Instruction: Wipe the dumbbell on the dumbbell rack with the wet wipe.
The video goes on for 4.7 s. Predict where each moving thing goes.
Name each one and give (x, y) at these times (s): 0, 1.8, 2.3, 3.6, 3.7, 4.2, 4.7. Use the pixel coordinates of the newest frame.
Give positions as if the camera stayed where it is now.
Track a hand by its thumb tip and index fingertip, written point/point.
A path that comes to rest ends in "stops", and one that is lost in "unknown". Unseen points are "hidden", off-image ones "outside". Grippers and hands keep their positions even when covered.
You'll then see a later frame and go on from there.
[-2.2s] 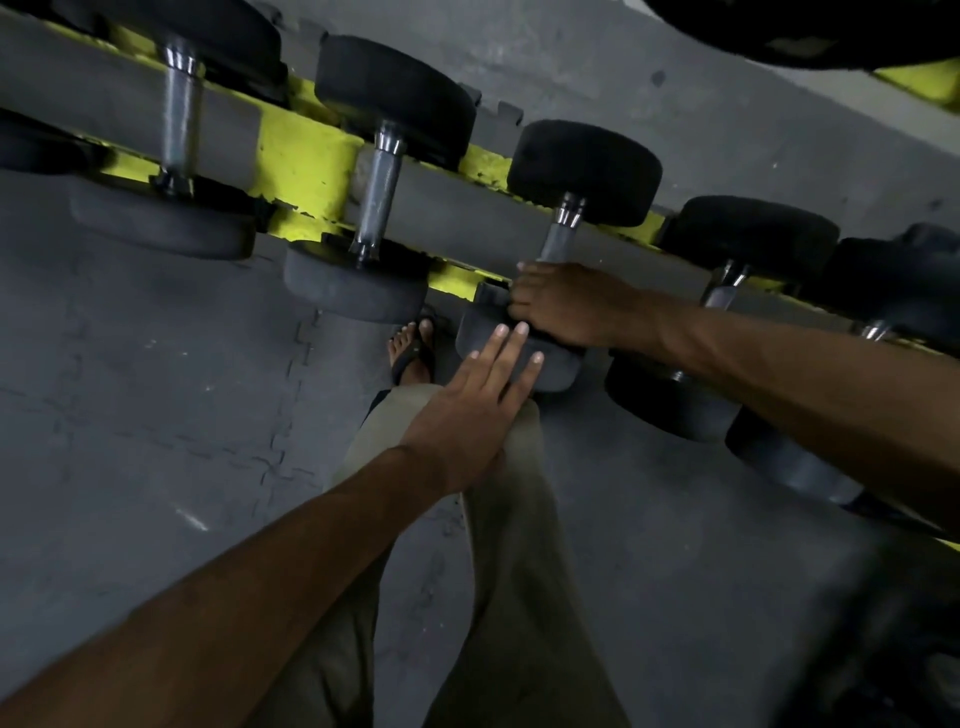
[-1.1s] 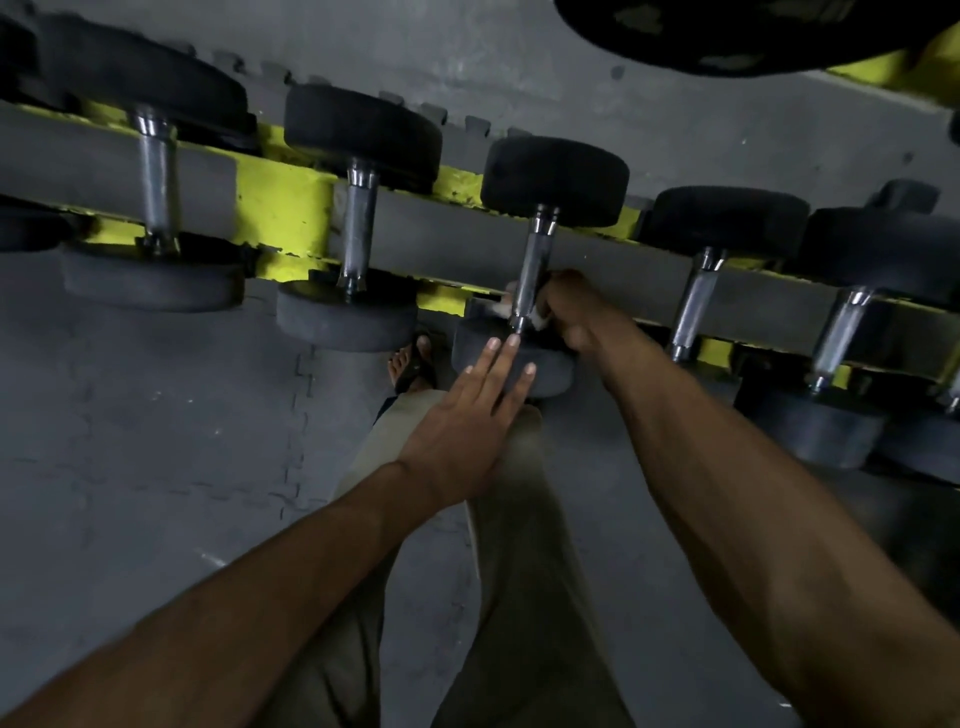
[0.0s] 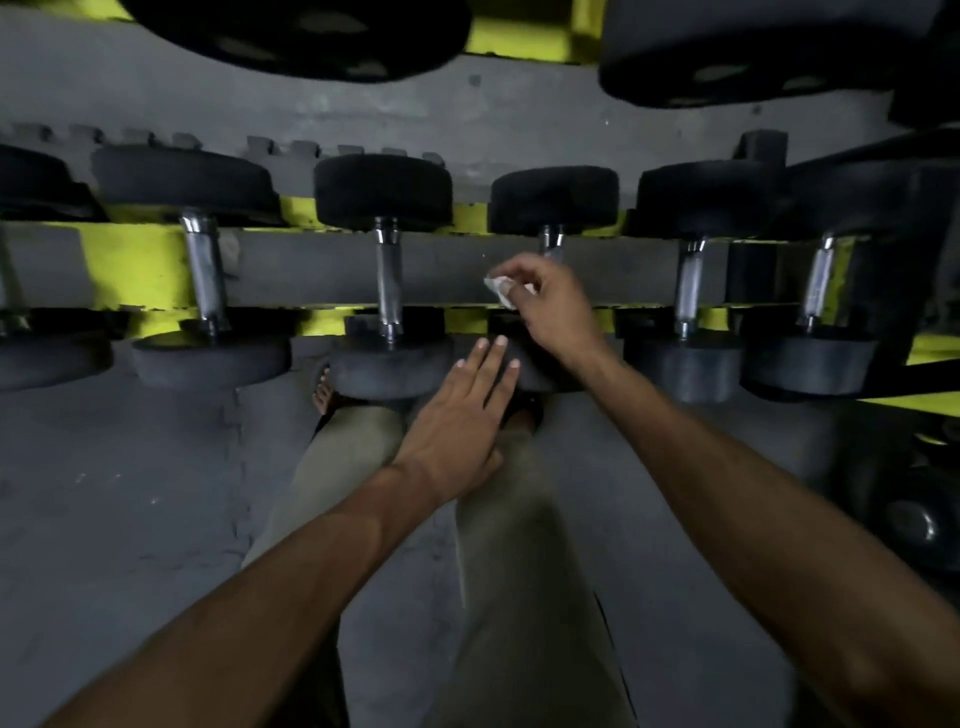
white wet wipe: (499, 290) (542, 254) (552, 255) (536, 330) (541, 325) (538, 324) (539, 256)
left hand: (503, 444)/(514, 353) (569, 451)/(571, 354) stops
right hand: (506, 284)/(496, 281) (555, 255)/(544, 261) (567, 259)/(555, 239) (550, 320)/(547, 323) (556, 324)/(553, 320) (569, 325)/(534, 317) (554, 265)/(547, 263)

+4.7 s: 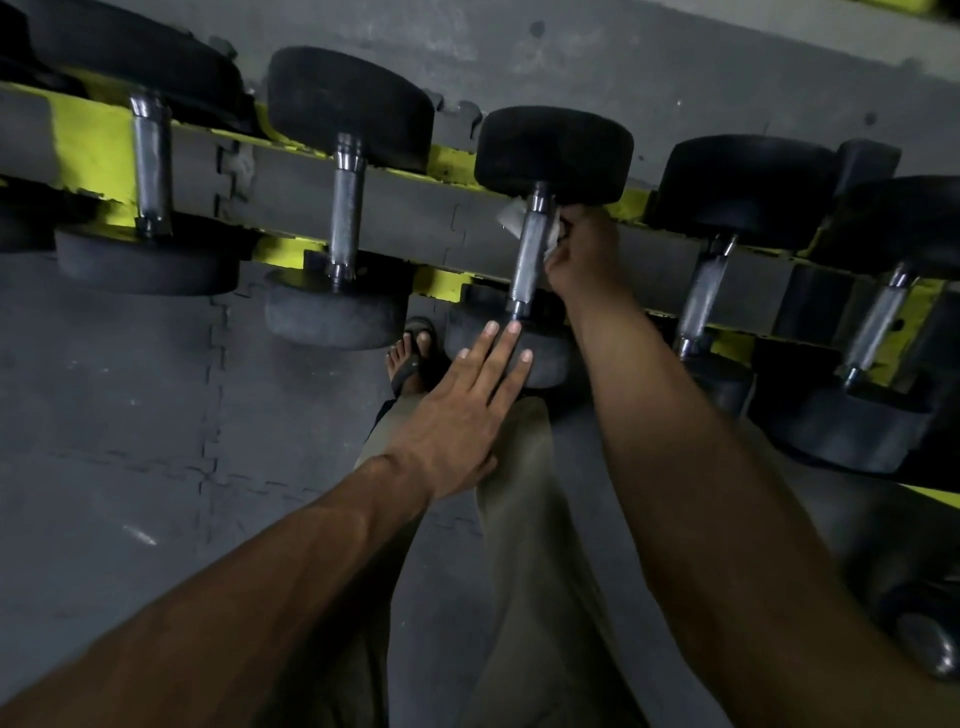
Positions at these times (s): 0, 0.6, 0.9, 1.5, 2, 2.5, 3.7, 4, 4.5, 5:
white wet wipe: (525, 224) (533, 259) (524, 220) (510, 285) (545, 284) (538, 289) (499, 278) (492, 289) (522, 271) (512, 281)
right hand: (541, 237)/(533, 234) (538, 280)/(533, 240) (535, 271)/(506, 251) (540, 310)/(517, 294) (540, 271)/(529, 268) (543, 247)/(524, 270) (508, 296)/(509, 293) (522, 305)/(511, 306) (551, 270)/(524, 262) (531, 307)/(506, 295)

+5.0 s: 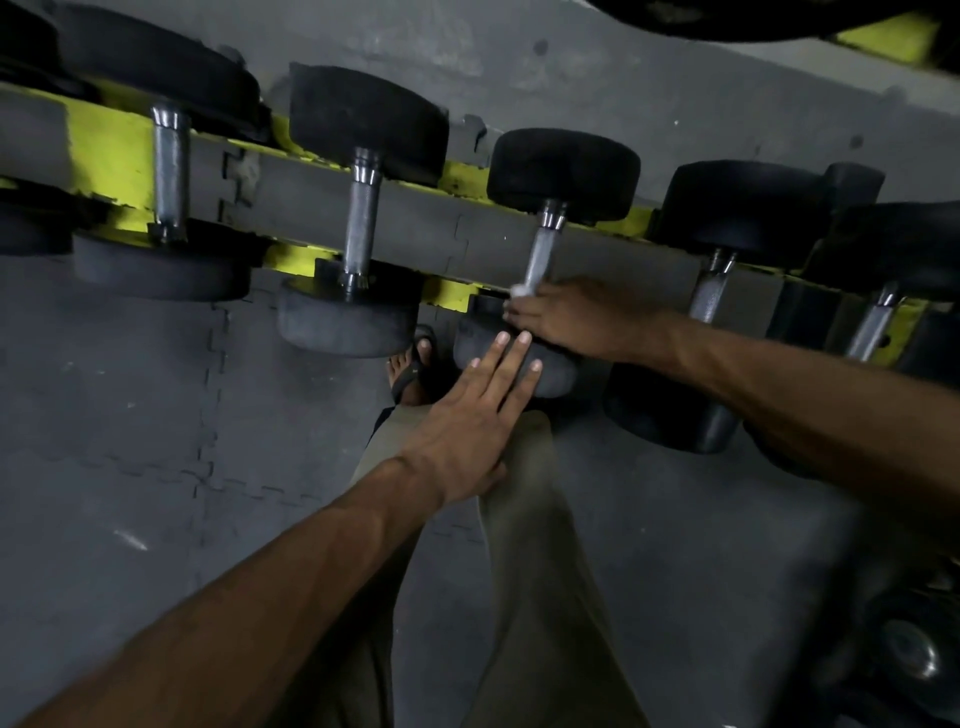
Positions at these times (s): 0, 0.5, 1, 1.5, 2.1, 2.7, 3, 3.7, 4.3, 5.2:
white wet wipe: (521, 293) (551, 271) (524, 303) (510, 323) (517, 272) (679, 359) (704, 284) (692, 319) (683, 346) (693, 293)
left hand: (510, 459)/(530, 351) (513, 455)/(527, 349) (514, 459)/(529, 352) (511, 459)/(529, 352) (506, 457)/(528, 351) (634, 482)/(672, 388) (670, 508)/(698, 409) (697, 498)/(718, 398) (699, 495)/(723, 396) (697, 503)/(727, 401)
right hand: (538, 319)/(514, 307) (556, 276)/(553, 267) (540, 321)/(518, 309) (520, 315)/(516, 319) (530, 309)/(522, 301) (689, 361)/(677, 349) (730, 305)/(721, 297) (700, 372)/(695, 366) (704, 362)/(676, 343) (712, 334)/(694, 325)

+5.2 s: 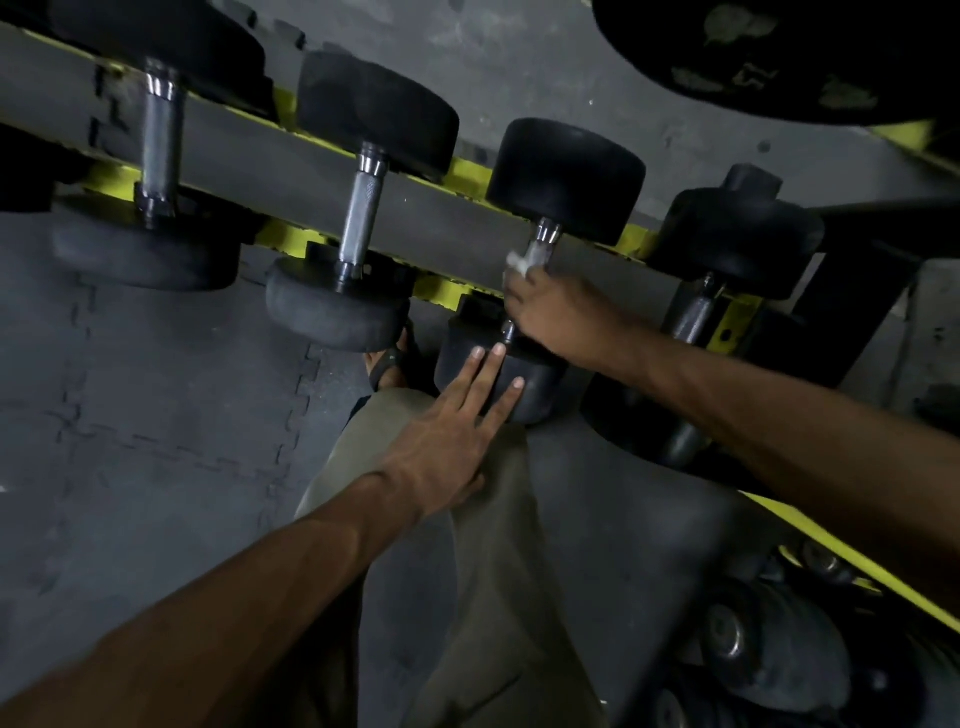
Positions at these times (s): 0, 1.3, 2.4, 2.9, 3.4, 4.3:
white wet wipe: (523, 263) (536, 241) hidden (521, 269) (538, 264) (518, 316)
left hand: (490, 470)/(518, 369) (487, 472)/(515, 371) (484, 448)/(510, 367) (485, 458)/(513, 370) (493, 469)/(514, 371) (492, 470)/(514, 371)
right hand: (536, 306)/(526, 296) (558, 246)/(542, 236) (508, 307)/(516, 306) (547, 287)/(528, 268) (548, 277)/(546, 267) (532, 322)/(513, 316)

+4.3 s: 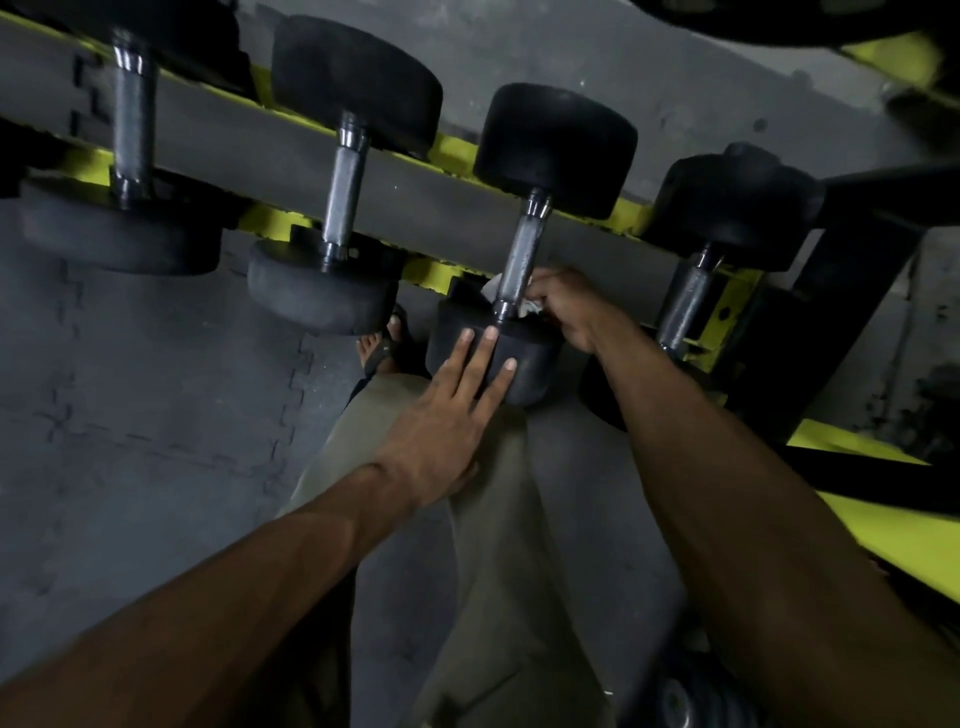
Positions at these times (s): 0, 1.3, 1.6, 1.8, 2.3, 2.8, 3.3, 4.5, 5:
white wet wipe: (510, 296) hidden hidden (496, 290) (543, 216) (539, 231) (510, 234) (522, 248) (528, 304)

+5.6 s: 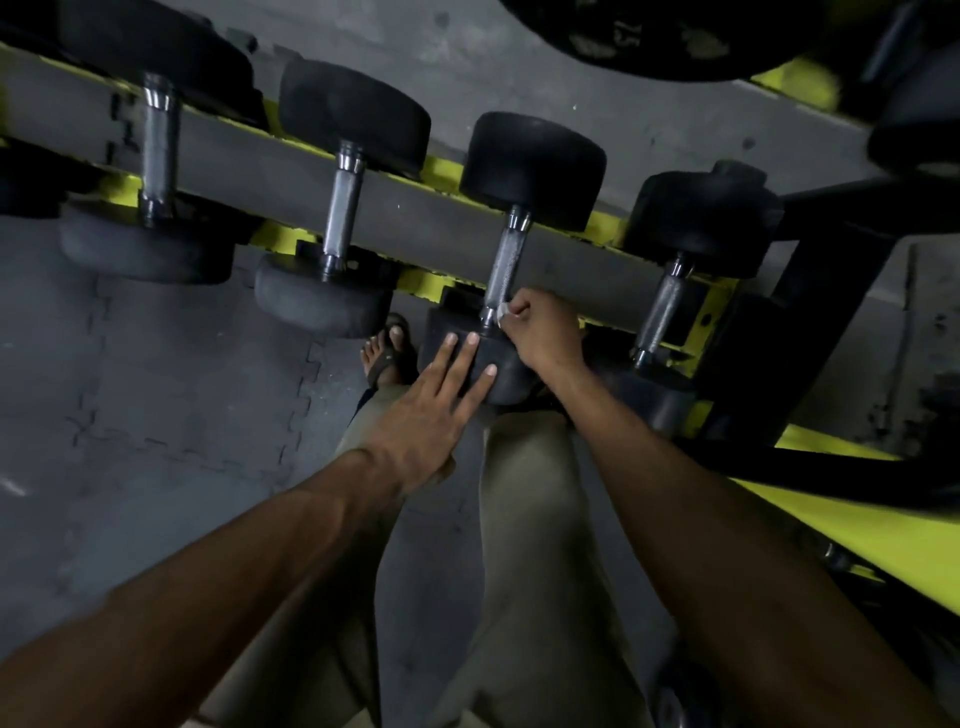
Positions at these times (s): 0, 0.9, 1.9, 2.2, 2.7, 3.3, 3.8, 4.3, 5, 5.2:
white wet wipe: (506, 312) hidden hidden (656, 358) (653, 356) (658, 317) (670, 264) (676, 277) (684, 296) (670, 282)
left hand: (456, 437)/(486, 353) (461, 448)/(486, 357) (617, 492)/(650, 398) stops
right hand: (503, 316)/(510, 325) (485, 301)/(479, 300) (644, 361)/(641, 362) (663, 359)/(660, 357) (648, 363)/(658, 361) (674, 316)/(670, 317) (661, 320)/(656, 291) (670, 334)/(676, 339) (694, 302)/(689, 288) (684, 278)/(670, 274)

